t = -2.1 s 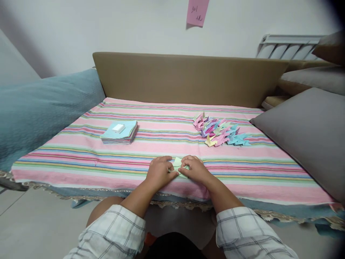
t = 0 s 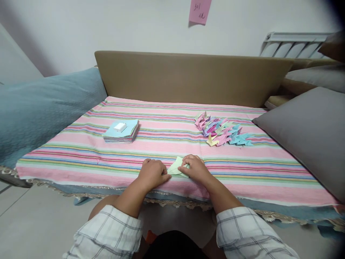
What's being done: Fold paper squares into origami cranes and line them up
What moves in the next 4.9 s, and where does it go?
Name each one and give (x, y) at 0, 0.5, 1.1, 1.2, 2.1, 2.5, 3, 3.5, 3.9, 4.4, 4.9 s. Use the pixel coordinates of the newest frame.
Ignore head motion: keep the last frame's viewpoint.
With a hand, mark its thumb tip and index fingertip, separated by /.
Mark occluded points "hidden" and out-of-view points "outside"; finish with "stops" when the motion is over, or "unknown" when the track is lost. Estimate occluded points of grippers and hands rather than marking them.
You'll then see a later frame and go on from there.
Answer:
light green origami paper: (176, 166) (176, 166) (181, 166) (181, 166) (180, 165) (181, 165) (182, 166) stops
left hand: (168, 175)/(164, 177) (167, 173)/(164, 174) (172, 173)/(178, 174) (172, 172)/(178, 173) (179, 172)/(170, 176) (178, 174)/(174, 174) (177, 175)/(178, 174) (179, 177)/(182, 174) (180, 193)/(183, 171) stops
right hand: (179, 168)/(181, 168) (179, 168)/(181, 168) (189, 160)/(190, 165) (186, 168)/(191, 177) (183, 169)/(186, 176) (183, 170)/(186, 177) (188, 165)/(188, 156) (192, 167)/(189, 167) (191, 166)/(193, 169) (190, 164)/(191, 166) (192, 162)/(195, 164)

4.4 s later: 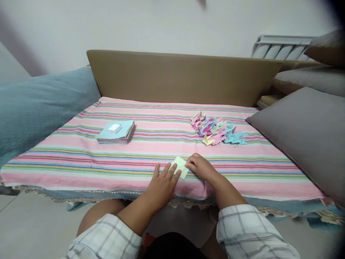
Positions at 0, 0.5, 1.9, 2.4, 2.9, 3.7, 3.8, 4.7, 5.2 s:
light green origami paper: (181, 167) (181, 167) (180, 163) (174, 167) (170, 169) stops
left hand: (177, 193)/(182, 172) (177, 193)/(182, 172) (177, 196)/(182, 171) (170, 193)/(175, 174) (163, 170)/(162, 173) (160, 173)/(167, 166) (167, 171)/(170, 167) (165, 173)/(167, 168) (162, 173)/(169, 167)
right hand: (186, 165)/(188, 166) (189, 162)/(191, 164) (170, 186)/(168, 162) (177, 172)/(172, 158) (175, 171)/(170, 169) stops

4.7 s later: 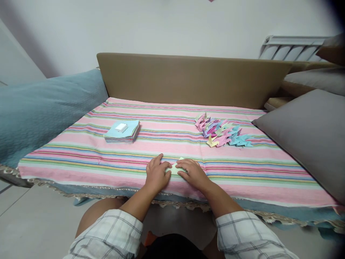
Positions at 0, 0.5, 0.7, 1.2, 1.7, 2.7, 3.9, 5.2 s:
light green origami paper: (175, 168) (175, 168) (174, 168) (173, 168) (179, 167) (182, 166) (181, 169) (180, 163)
left hand: (168, 172)/(171, 168) (166, 172)/(173, 166) (166, 172)/(171, 168) (159, 172)/(163, 171) (172, 183)/(182, 172) (174, 184)/(183, 174) (171, 167)/(172, 167) (182, 191)/(185, 169)
right hand: (178, 172)/(175, 167) (179, 172)/(174, 167) (178, 172)/(174, 168) (179, 172)/(175, 168) (181, 171)/(178, 164) (183, 171)/(182, 161) (182, 183)/(179, 165) (185, 165)/(180, 163)

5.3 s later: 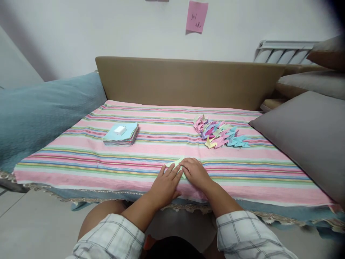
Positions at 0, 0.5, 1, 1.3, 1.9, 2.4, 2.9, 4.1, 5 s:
left hand: (181, 193)/(184, 171) (180, 192)/(183, 171) (178, 190)/(183, 170) (177, 187)/(182, 171) (178, 181)/(180, 171) (177, 181)/(181, 172) (177, 176)/(178, 165) (178, 172)/(177, 156) (176, 166)/(176, 158)
right hand: (183, 168)/(178, 165) (183, 168)/(177, 162) (185, 168)/(179, 161) (198, 163)/(189, 160) (191, 166)/(186, 166) (186, 167)/(182, 160) (184, 167)/(179, 163) (188, 159)/(184, 154) (187, 162)/(182, 160)

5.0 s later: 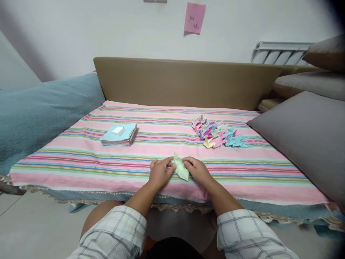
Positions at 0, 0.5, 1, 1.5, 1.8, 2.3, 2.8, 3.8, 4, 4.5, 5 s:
light green origami paper: (180, 168) (179, 171) (179, 172) (179, 172) (179, 171) (179, 170) (177, 170) (175, 170) (174, 169) (176, 163) (172, 164)
left hand: (174, 167)/(174, 158) (173, 168)/(175, 159) (173, 169)/(174, 158) (174, 170)/(176, 163) (173, 169)/(175, 164) (172, 169)/(172, 163) (172, 169)/(172, 164) (175, 166)/(171, 164) (178, 175)/(171, 164) (173, 173)/(172, 164) (169, 173)/(170, 172)
right hand: (185, 162)/(180, 160) (180, 165)/(179, 163) (177, 166)/(173, 162) (176, 160)/(177, 163) (180, 156)/(177, 161) (185, 169)/(181, 166) (181, 167)/(181, 163) (181, 168)/(181, 161) (181, 168)/(180, 159) (181, 162)/(185, 166) (183, 170)/(176, 165)

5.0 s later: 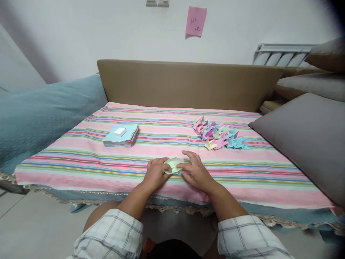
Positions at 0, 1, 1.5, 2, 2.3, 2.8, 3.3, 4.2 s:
left hand: (170, 174)/(172, 173) (170, 172)/(167, 173) (169, 170)/(166, 172) (170, 167)/(168, 169) (169, 168)/(166, 170) (169, 170)/(166, 172) (165, 168)/(162, 172) (165, 169)/(161, 170)
right hand: (184, 171)/(177, 166) (178, 170)/(178, 172) (182, 171)/(178, 165) (184, 167)/(184, 170) (181, 167)/(183, 169) (177, 168)/(178, 169) (175, 168)/(178, 169) (175, 170)/(177, 171)

